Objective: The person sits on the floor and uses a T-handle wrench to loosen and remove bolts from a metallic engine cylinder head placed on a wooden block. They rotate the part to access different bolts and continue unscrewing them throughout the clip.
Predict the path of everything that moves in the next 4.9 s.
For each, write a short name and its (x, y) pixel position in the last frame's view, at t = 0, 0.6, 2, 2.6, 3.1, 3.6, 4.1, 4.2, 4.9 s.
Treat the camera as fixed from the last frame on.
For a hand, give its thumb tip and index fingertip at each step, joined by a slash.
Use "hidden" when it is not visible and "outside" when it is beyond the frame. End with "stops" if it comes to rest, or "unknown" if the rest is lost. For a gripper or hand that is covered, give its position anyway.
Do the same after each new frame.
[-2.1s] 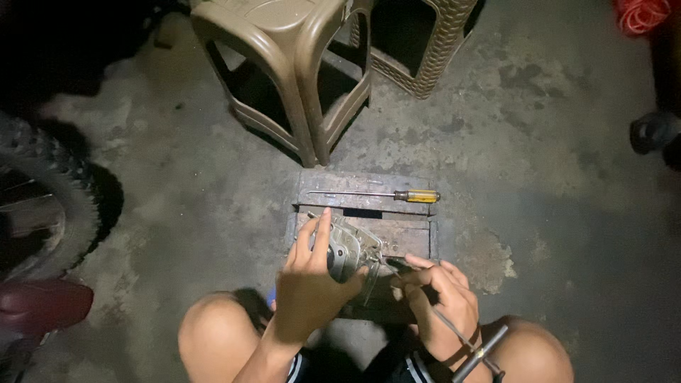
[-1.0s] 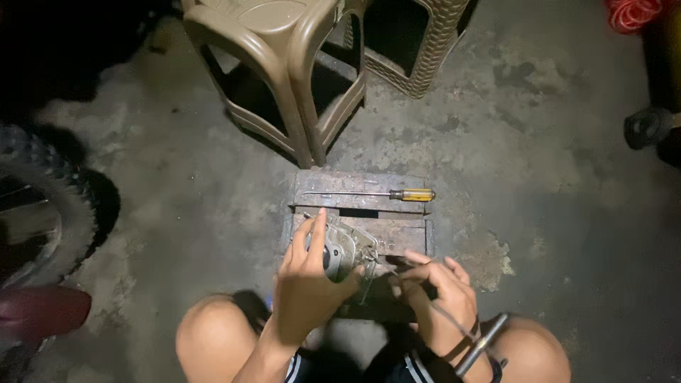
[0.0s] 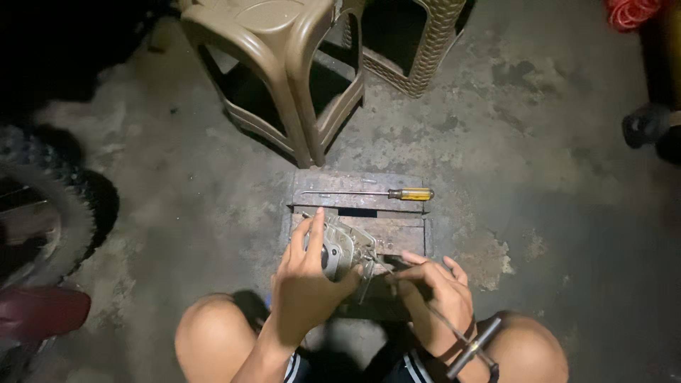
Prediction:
metal T-handle wrench: (436, 314) (424, 316) (435, 312) (433, 317) (434, 314) (432, 317) (436, 308) (434, 309) (444, 299)

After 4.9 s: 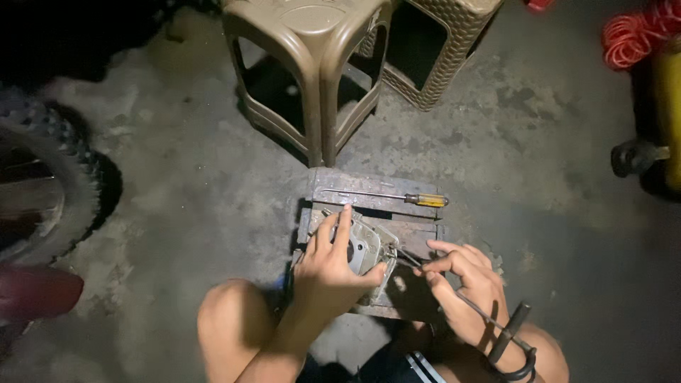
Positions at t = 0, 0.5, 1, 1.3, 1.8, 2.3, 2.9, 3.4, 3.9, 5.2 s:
metal T-handle wrench: (464, 299) (462, 304) (462, 303) (461, 304) (460, 307) (468, 281) (469, 283) (468, 284) (469, 290) (464, 303)

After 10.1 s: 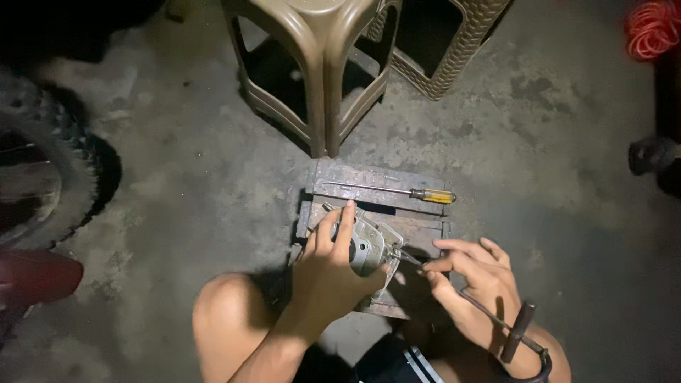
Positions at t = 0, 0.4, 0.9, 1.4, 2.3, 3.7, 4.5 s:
metal T-handle wrench: (469, 299) (471, 301) (470, 307) (481, 310) (497, 322) (441, 316) (438, 318)
left hand: (386, 268)/(351, 203) (386, 270)/(351, 204) (386, 271)/(351, 202) (384, 270)/(351, 203) (370, 297)/(398, 221) (336, 279)/(383, 214) (335, 280)/(385, 214)
right hand: (433, 276)/(430, 275) (434, 277)/(430, 278) (437, 278)/(431, 279) (446, 280)/(442, 283) (460, 290)/(464, 284) (406, 290)/(413, 296) (396, 295)/(409, 302)

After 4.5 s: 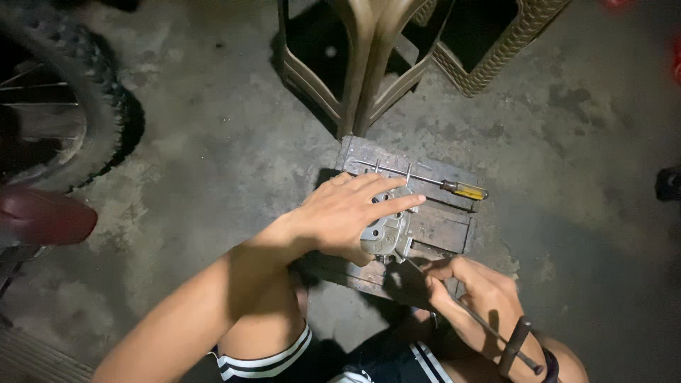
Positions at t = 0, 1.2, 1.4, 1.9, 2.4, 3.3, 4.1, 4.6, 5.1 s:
metal T-handle wrench: (467, 309) (465, 307) (466, 307) (458, 306) (470, 291) (461, 264) (468, 288) (450, 295) (456, 295)
left hand: (360, 258)/(421, 198) (363, 262)/(420, 199) (361, 258)/(420, 200) (358, 259)/(421, 199) (362, 258)/(420, 199) (364, 258)/(419, 201) (375, 262)/(405, 186) (364, 262)/(403, 185) (359, 260)/(383, 179)
right hand: (425, 279)/(436, 289) (431, 275)/(439, 288) (432, 274)/(437, 285) (423, 275)/(430, 284) (432, 268)/(434, 275) (435, 252)/(433, 263) (428, 264)/(431, 272) (417, 270)/(421, 283) (427, 271)/(422, 272)

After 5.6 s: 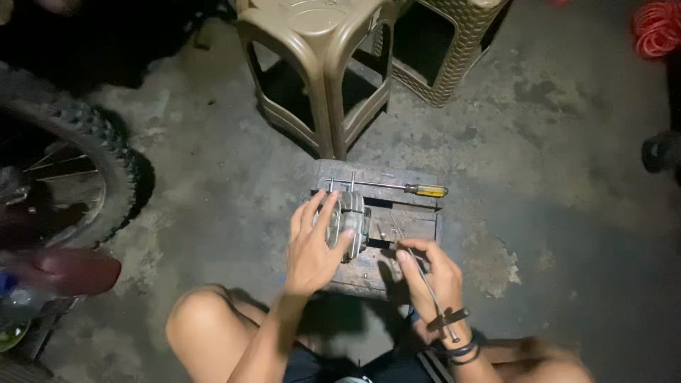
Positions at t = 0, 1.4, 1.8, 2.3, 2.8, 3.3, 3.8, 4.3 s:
metal engine cylinder head: (340, 223) (355, 224) (359, 236) (366, 239) (362, 221) (354, 223) (354, 225) (355, 206)
metal T-handle wrench: (432, 294) (412, 265) (421, 266) (425, 265) (419, 215) (431, 208) (453, 291) (427, 290)
left hand: (350, 231)/(338, 195) (355, 250)/(339, 221) (368, 266)/(353, 244) (366, 266)/(319, 208) (365, 240)/(311, 200) (356, 260)/(333, 197) (359, 252)/(336, 213) (362, 228)/(333, 206)
right hand: (403, 255)/(402, 243) (402, 245)/(405, 230) (414, 242)/(411, 230) (417, 239)/(415, 228) (412, 194)/(408, 182) (418, 184)/(412, 175) (436, 259)/(434, 252) (410, 270)/(410, 271)

